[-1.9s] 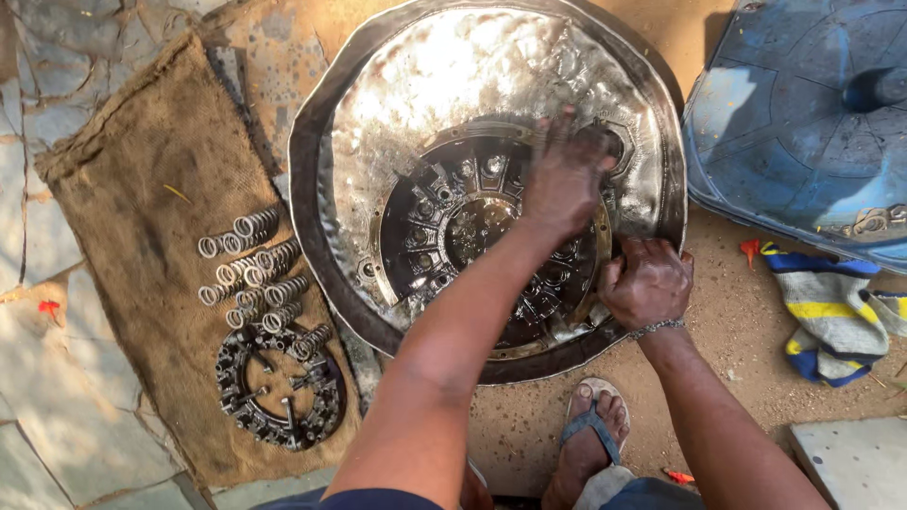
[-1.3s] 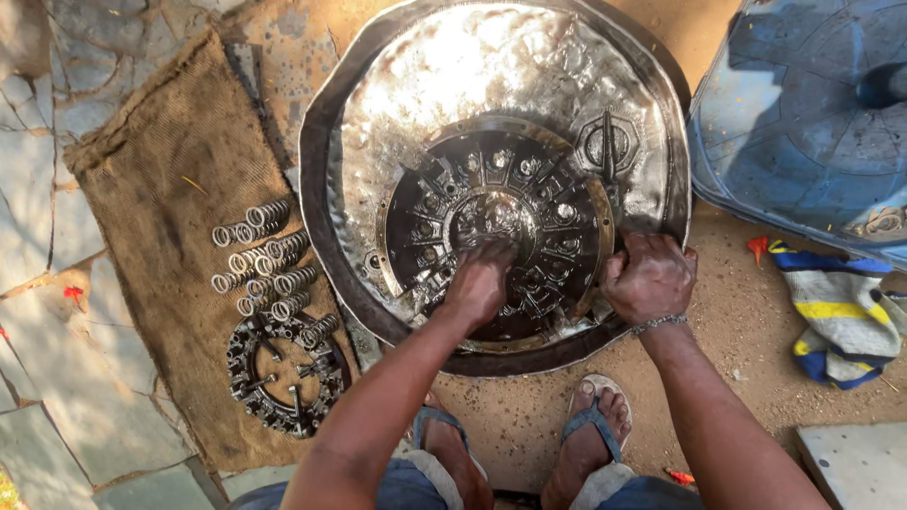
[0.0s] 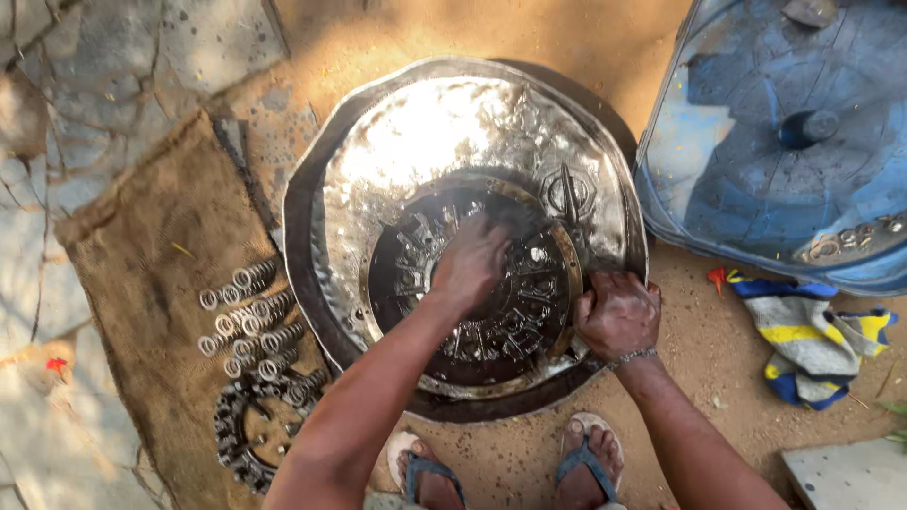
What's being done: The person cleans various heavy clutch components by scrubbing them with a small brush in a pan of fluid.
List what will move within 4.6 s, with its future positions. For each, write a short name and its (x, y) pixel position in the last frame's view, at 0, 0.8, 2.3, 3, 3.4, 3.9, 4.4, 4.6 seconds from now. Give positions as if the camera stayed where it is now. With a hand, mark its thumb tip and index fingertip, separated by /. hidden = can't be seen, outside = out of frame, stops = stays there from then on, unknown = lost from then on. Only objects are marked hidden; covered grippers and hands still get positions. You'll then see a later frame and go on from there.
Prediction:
small cleaning brush: (568, 194) (568, 194) (568, 194) (591, 188) (477, 262) (460, 282) (424, 231) (423, 234)
small dark scrubbing pad: (499, 222) (488, 242) (354, 325) stops
left hand: (495, 246)/(510, 229) (485, 255)/(504, 233) (421, 347)/(370, 307) (442, 343)/(381, 327) (437, 334)/(384, 318) (436, 337)/(388, 321) stops
right hand: (588, 292)/(591, 268) (588, 280)/(590, 258) (610, 261)/(625, 225) (628, 202)/(625, 176) (505, 260)/(505, 250) (489, 287)/(493, 282) (444, 204)/(456, 217) (434, 212)/(454, 210)

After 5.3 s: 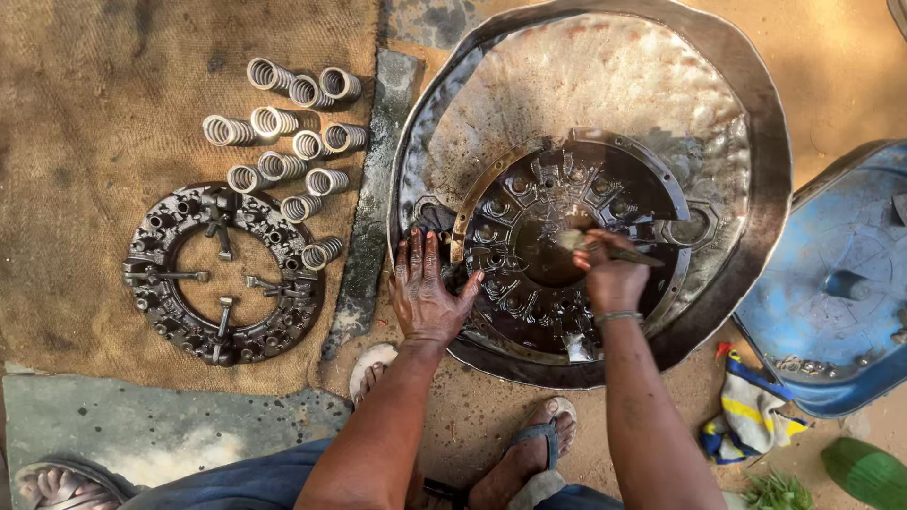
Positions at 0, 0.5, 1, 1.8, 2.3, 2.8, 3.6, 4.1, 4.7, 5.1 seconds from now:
small cleaning brush: (607, 249) (582, 235) (589, 225) (592, 225) (545, 236) (546, 224) (576, 223) (549, 257) (530, 276) (561, 258)
right hand: (591, 236)/(588, 235) (559, 214)/(557, 206) (583, 217)/(584, 207) (571, 226)/(571, 216) (528, 232)/(526, 230) (533, 225)/(529, 221) (568, 233)/(568, 225) (544, 260)/(542, 252) (522, 279)/(517, 272) (549, 264)/(546, 263)

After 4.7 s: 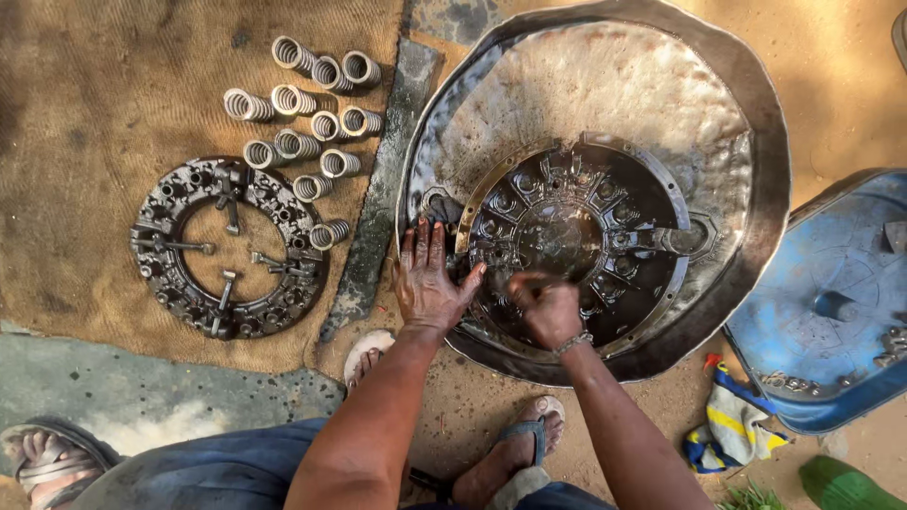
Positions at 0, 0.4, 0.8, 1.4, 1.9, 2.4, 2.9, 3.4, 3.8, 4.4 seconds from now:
small cleaning brush: (530, 286) (561, 271) (555, 294) (565, 231) (571, 253) (554, 252) (537, 273) (601, 265) (577, 315) (593, 310)
right hand: (521, 288)/(517, 281) (549, 276)/(546, 275) (543, 291)/(553, 287) (548, 234)/(548, 227) (560, 271)/(562, 264) (545, 273)/(547, 275) (541, 286)/(547, 289) (595, 268)/(593, 262) (571, 314)/(568, 311) (595, 310)/(589, 302)

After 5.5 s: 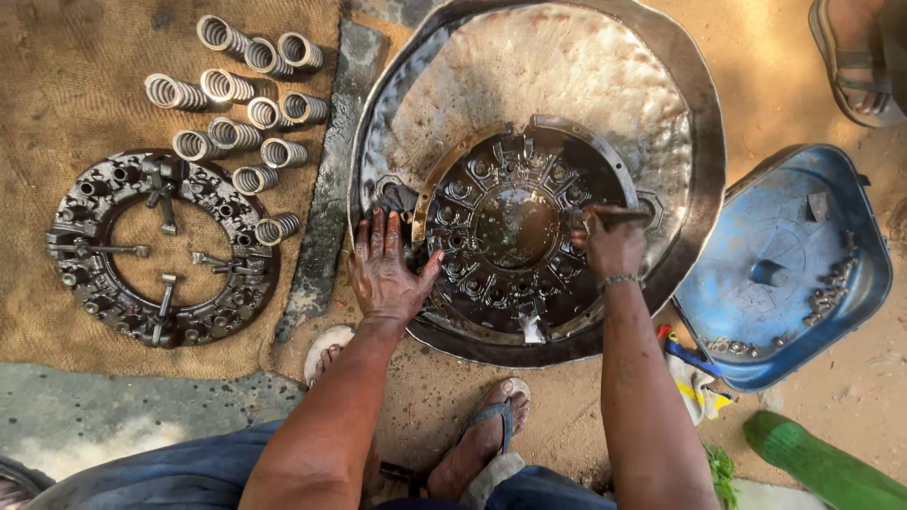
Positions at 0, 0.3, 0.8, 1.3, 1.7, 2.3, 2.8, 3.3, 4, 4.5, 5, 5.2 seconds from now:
small cleaning brush: (609, 217) (619, 201) (557, 231) (617, 228) (599, 226) (604, 237) (594, 227) (587, 264) (637, 230) (596, 230) (560, 206) (545, 231)
right hand: (595, 220)/(595, 217) (599, 200)/(602, 197) (542, 256)/(545, 236) (606, 229)/(607, 226) (593, 222)/(594, 216) (592, 230)/(602, 234) (594, 225)/(597, 221) (578, 263)/(587, 259) (620, 231)/(624, 230) (581, 233)/(586, 232) (548, 193)/(550, 184) (549, 238)/(542, 228)

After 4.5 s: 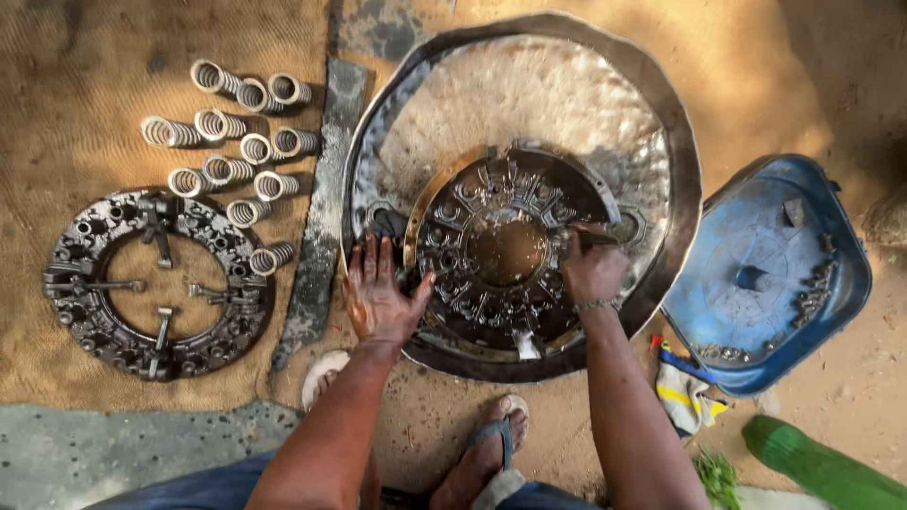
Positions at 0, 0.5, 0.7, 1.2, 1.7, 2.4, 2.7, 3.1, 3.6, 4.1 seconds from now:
round dark metal clutch cover: (510, 248) (510, 248) (510, 248) (510, 248) (510, 248) (508, 268) (526, 286) (526, 283) (547, 186) (472, 172)
small cleaning brush: (590, 235) (554, 213) (542, 240) (593, 235) stops
left hand: (429, 279)/(382, 239) (430, 280)/(384, 238) (430, 278)/(384, 237) (424, 274)/(376, 233) (411, 266)/(374, 231) (416, 259)/(383, 223) (489, 310)/(453, 285) (491, 195)/(460, 227) (463, 82)/(442, 145) (366, 134)/(384, 164)
right hand: (575, 240)/(580, 239) (541, 203)/(542, 195) (545, 247)/(538, 239) (639, 283)/(662, 279) (564, 331)/(547, 306) (539, 355)/(534, 351) (543, 335)/(520, 308) (547, 294)/(544, 252) (577, 219)/(612, 208) (427, 294)/(497, 207)

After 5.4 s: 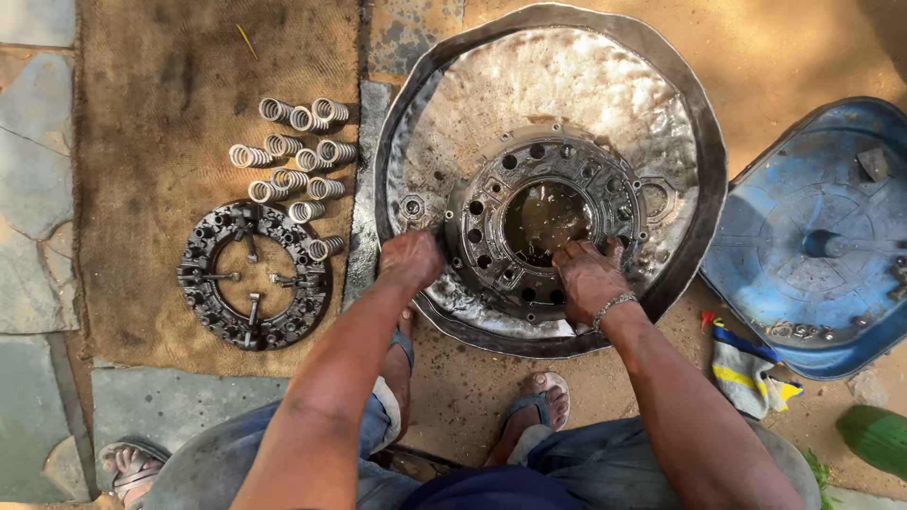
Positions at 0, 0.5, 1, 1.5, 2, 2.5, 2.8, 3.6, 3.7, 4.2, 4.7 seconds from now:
small dark scrubbing pad: (438, 238) (442, 217) (456, 213) (456, 213) (456, 213) (456, 213) (490, 189) (584, 121) (579, 118) (591, 113) (584, 113)
left hand: (427, 256)/(420, 266) (448, 233)/(425, 237) (468, 237)/(436, 187) (485, 291)/(467, 227) (489, 291)/(472, 225) (486, 291)/(468, 223) (485, 258)/(457, 204) (569, 139)/(577, 140) (559, 148)/(565, 148) (568, 144)/(580, 148) (559, 140)/(581, 137)
right hand: (584, 294)/(556, 255) (573, 290)/(553, 251) (554, 247)/(555, 224) (537, 253)/(524, 225) (569, 152)/(570, 167) (574, 151)/(578, 167) (558, 167)/(566, 123) (557, 213)/(612, 169) (562, 207)/(616, 168) stops

